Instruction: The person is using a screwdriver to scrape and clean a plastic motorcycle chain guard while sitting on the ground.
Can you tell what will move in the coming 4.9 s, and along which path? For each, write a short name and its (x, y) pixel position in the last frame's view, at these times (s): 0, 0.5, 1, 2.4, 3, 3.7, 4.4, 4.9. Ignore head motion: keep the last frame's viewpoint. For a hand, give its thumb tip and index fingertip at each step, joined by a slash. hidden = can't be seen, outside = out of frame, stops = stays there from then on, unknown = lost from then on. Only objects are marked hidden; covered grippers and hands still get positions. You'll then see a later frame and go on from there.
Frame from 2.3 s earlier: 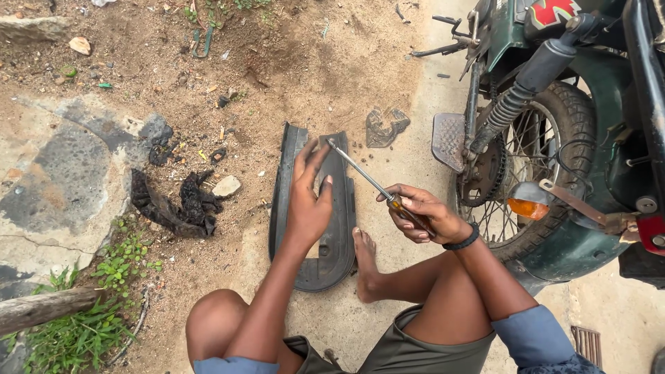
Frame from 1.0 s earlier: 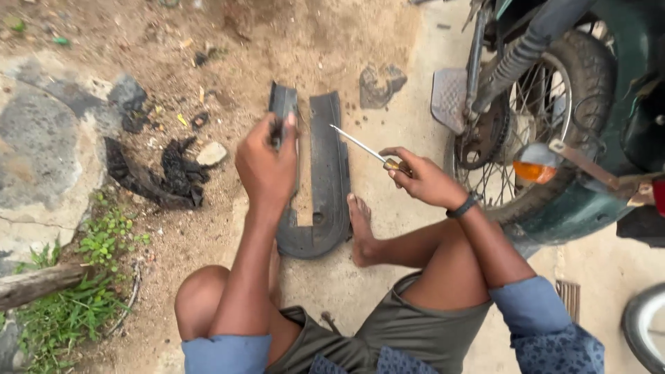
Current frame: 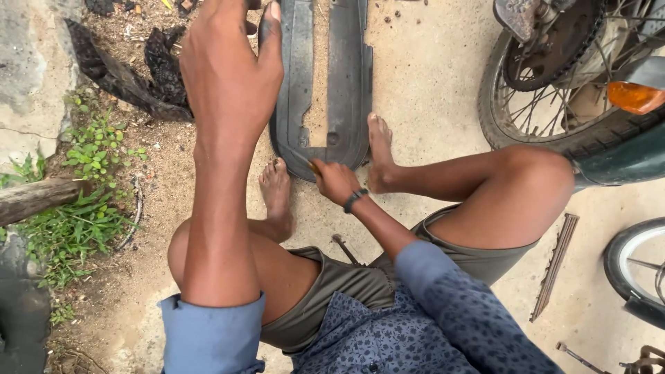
screwdriver with amber handle: (310, 164) (345, 175) (341, 174) (366, 174) (358, 181) (363, 177) (381, 141) (383, 146)
dark gray U-shaped plastic chain guard: (332, 73) (323, 74) (326, 78) (308, 85) (310, 82) (311, 84) (305, 90) (302, 92)
left hand: (271, 11)/outside (277, 16)/(261, 17) (289, 19)/(272, 16) (294, 29)/(286, 19) (295, 31)/(282, 17) (300, 34)/(288, 13) (288, 45)/(270, 15) (294, 44)/(276, 23)
right hand: (317, 175)/(313, 165) (353, 193)/(351, 188) (351, 182)/(346, 178) (362, 181)/(354, 159) (361, 185)/(364, 187) (364, 180)/(371, 178) (383, 149)/(385, 149) (378, 164)/(378, 159)

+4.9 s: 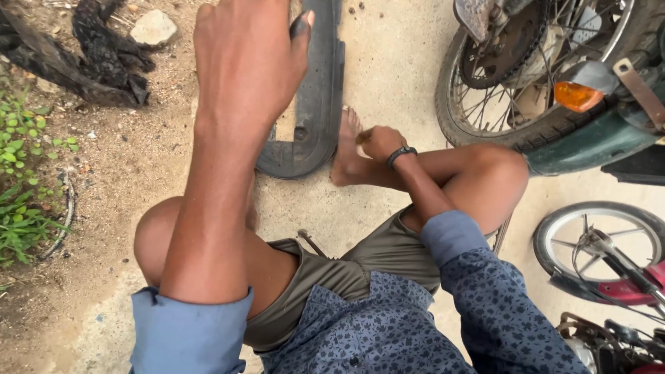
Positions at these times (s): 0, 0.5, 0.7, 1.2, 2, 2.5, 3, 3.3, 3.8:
screwdriver with amber handle: (361, 137) (350, 155) (348, 147) (348, 146) (349, 147) (356, 145) (353, 135) (339, 173) (353, 161)
dark gray U-shaped plastic chain guard: (312, 73) (320, 73) (318, 72) (316, 73) (318, 71) (327, 73) (320, 72) (329, 75) (329, 75)
left hand: (301, 23)/outside (309, 20)/outside (309, 22)/(292, 4) (313, 23)/(293, 0) (315, 28)/(297, 8) (315, 32)/(296, 6) stops
right hand: (356, 155)/(355, 151) (356, 157)/(350, 152) (354, 154)/(350, 153) (358, 153)/(349, 148) (360, 154)/(351, 149) (361, 153)/(353, 149) (361, 148)/(355, 143) (339, 177)/(339, 172) (352, 164)/(354, 161)

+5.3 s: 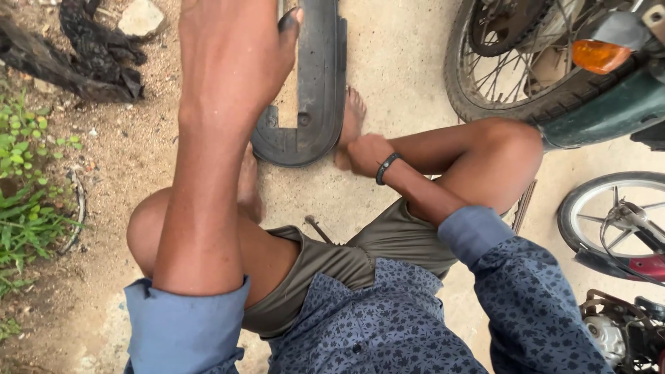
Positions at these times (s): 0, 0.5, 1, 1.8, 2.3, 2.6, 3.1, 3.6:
dark gray U-shaped plastic chain guard: (312, 59) (317, 58) (321, 57) (325, 61) (324, 59) (319, 59) stops
left hand: (288, 17)/outside (292, 16)/outside (293, 15)/outside (299, 25)/outside (299, 23)/outside (300, 22)/outside (299, 24)/outside (305, 22)/outside
right hand: (350, 162)/(355, 160) (356, 158)/(357, 157) (347, 160)/(351, 159) (347, 173)/(344, 167) (352, 172)/(353, 171) (354, 169)/(354, 167) (356, 166)/(343, 157) (350, 164)/(336, 153)

